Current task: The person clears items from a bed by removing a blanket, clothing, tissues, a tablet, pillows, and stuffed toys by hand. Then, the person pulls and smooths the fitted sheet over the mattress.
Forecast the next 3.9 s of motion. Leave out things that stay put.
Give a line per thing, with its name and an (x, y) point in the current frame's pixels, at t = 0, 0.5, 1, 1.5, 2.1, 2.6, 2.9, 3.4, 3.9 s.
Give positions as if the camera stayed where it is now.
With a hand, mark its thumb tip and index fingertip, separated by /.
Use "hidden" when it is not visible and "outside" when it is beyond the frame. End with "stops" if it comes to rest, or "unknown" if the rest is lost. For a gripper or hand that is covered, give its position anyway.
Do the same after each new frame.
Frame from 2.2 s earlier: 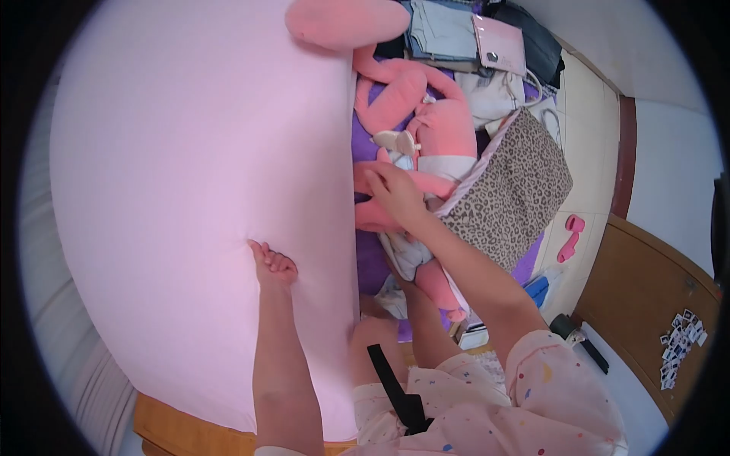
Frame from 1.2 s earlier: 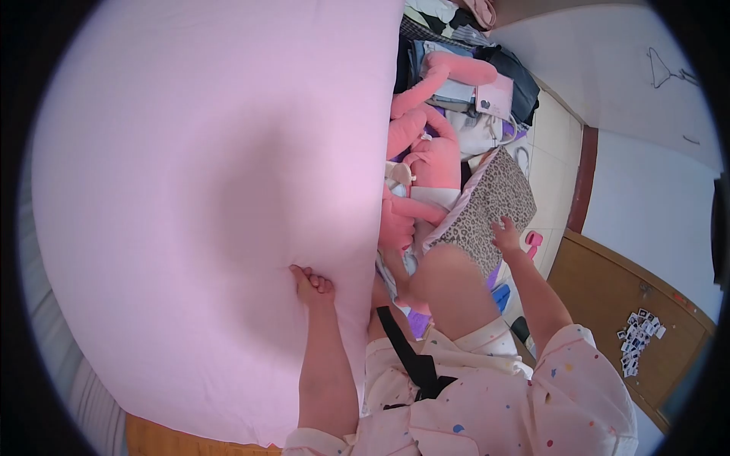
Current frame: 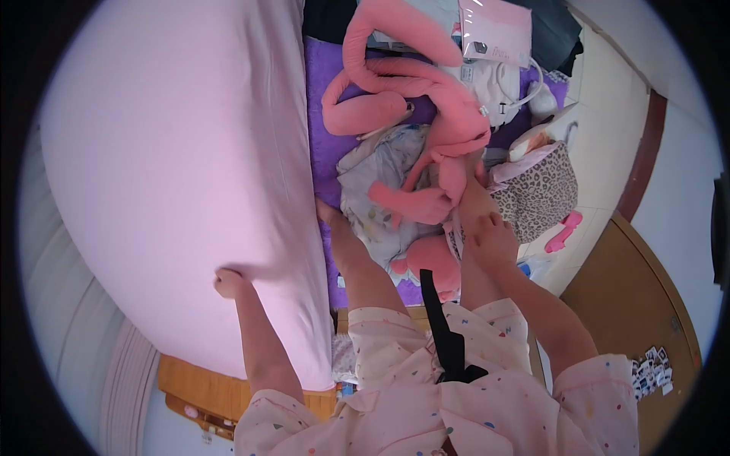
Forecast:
pink bed sheet: (188, 171) (188, 171) (188, 171) (187, 145) (169, 128) (152, 111) (145, 134) (184, 193) (219, 203)
left hand: (213, 263)/(219, 266) (228, 160)/(201, 175) (220, 163)/(193, 178) (202, 185)/(184, 185) (166, 186)/(174, 196) (176, 181)/(186, 191) (177, 184)/(188, 193) (229, 233)/(239, 227) (280, 273)/(282, 270)
right hand: (474, 235)/(486, 216) (502, 211)/(509, 193) (326, 117)/(316, 83) (159, 87)/(151, 62) unknown

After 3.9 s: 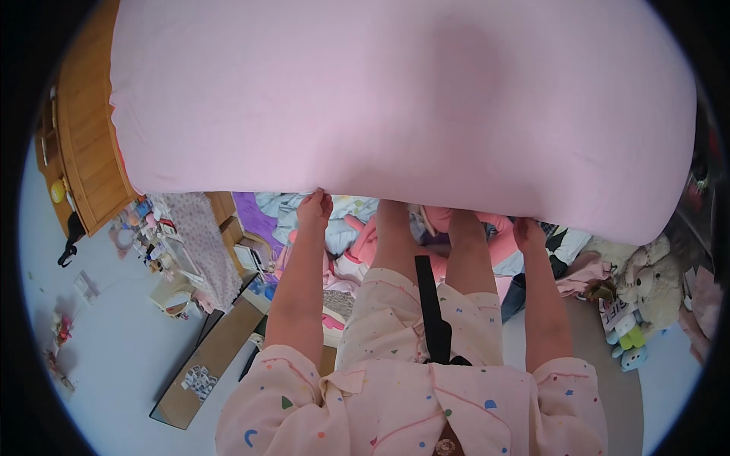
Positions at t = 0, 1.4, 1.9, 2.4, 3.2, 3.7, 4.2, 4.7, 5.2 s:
pink bed sheet: (399, 103) (418, 96) (440, 83) (451, 101) (450, 116) (508, 107) (544, 115) (570, 127) (570, 127)
left hand: (318, 184)/(321, 186) (315, 169)/(315, 173) (339, 32)/(324, 20) (355, 7)/(344, 4) outside (530, 79)/(531, 52) (539, 86)/(539, 61) stops
right hand: (527, 211)/(528, 207) (560, 194)/(556, 198) (607, 52)/(612, 45) (609, 51)/(614, 52) (606, 12)/(608, 14) (665, 188)/(671, 186) (659, 210)/(661, 216) (614, 223)/(629, 214) (540, 337)/(551, 331)

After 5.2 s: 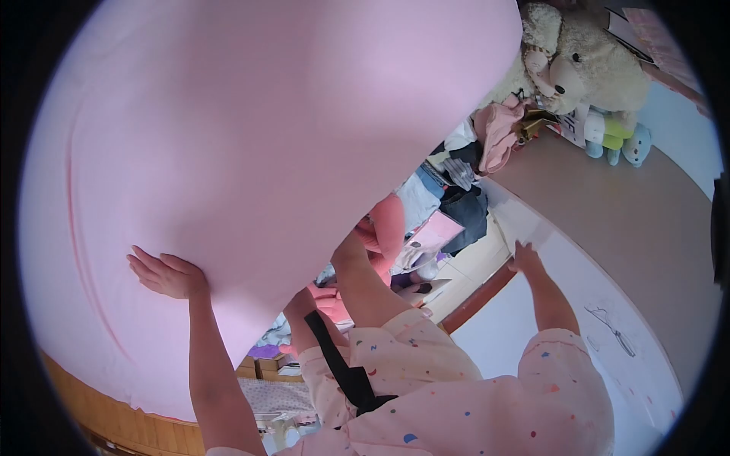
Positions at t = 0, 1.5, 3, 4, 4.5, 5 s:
pink bed sheet: (234, 154) (160, 331) (171, 389) (160, 399) stops
left hand: (160, 250)/(136, 242) (225, 394)/(226, 383) (232, 390)/(230, 382) (215, 410)/(215, 404) (212, 419)/(212, 418) (189, 422)/(185, 423)
right hand: (507, 251)/(515, 229) (152, 362)/(163, 366) (187, 401)/(191, 403) (159, 405)/(155, 404) (140, 401)/(141, 400) (149, 402)/(155, 405)

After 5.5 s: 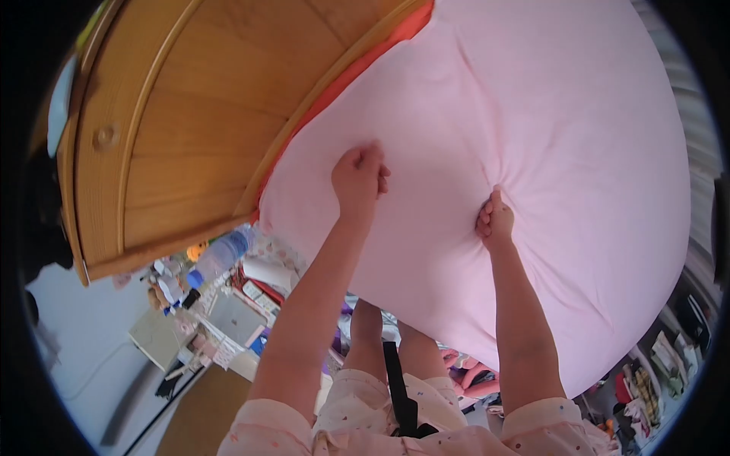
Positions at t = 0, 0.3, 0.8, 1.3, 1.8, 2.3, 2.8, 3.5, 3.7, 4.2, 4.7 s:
pink bed sheet: (496, 194) (509, 167) (529, 120) (515, 127) (507, 120) (507, 120) (468, 230) (450, 272) (444, 283) (442, 336) (442, 336)
left hand: (362, 149)/(366, 160) (359, 122)/(368, 143) (356, 122)/(368, 140) (358, 121)/(370, 140) (358, 120)/(370, 140) (364, 122)/(376, 140) (383, 212)/(392, 187) (336, 223)/(344, 196) (336, 269)/(342, 251) (315, 330)/(316, 326) (349, 428)/(354, 423)
right hand: (492, 188)/(487, 212) (496, 187)/(487, 214) outside outside (510, 61)/(527, 41) (528, 192)/(519, 199) (465, 265)/(452, 288) (465, 267)/(452, 287) (465, 269)/(452, 288) (402, 371)/(400, 364) (375, 435)/(371, 433)

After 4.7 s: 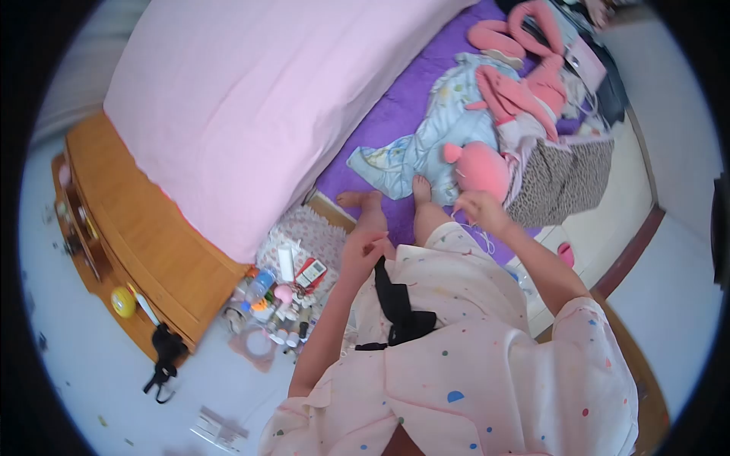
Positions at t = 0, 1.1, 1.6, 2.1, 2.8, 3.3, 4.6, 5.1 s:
pink bed sheet: (268, 97) (268, 97) (268, 97) (240, 134) (289, 93) (328, 33) outside outside
left hand: (383, 242)/(383, 234) (337, 280)/(337, 274) (323, 303)/(322, 299) (261, 254)/(260, 249) (261, 244)/(260, 243) (350, 63)/(346, 41) (354, 35)/(341, 19) (355, 11)/(342, 3)
right hand: (461, 205)/(463, 209) (541, 241)/(543, 241) (518, 235)/(516, 233) (495, 255)/(493, 254) (472, 256)/(468, 256) (472, 261)/(468, 260) outside outside

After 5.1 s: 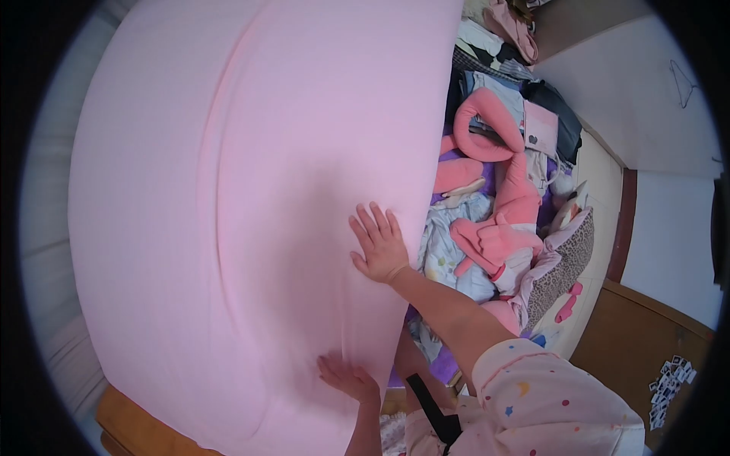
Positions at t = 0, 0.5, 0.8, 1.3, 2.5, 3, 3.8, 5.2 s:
pink bed sheet: (251, 211) (268, 156) (292, 108) (292, 108) (292, 108) outside outside hidden
left hand: (354, 359)/(330, 349) (368, 121)/(378, 132) (358, 114)/(369, 133) (356, 117)/(369, 134) (394, 58)/(409, 66) (455, 16)/(445, 12) (464, 4)/(460, 1) unknown
right hand: (355, 250)/(354, 215) (364, 248)/(360, 221) (426, 156)/(428, 144) (597, 198)/(602, 199) (415, 15)/(424, 26) outside outside unknown

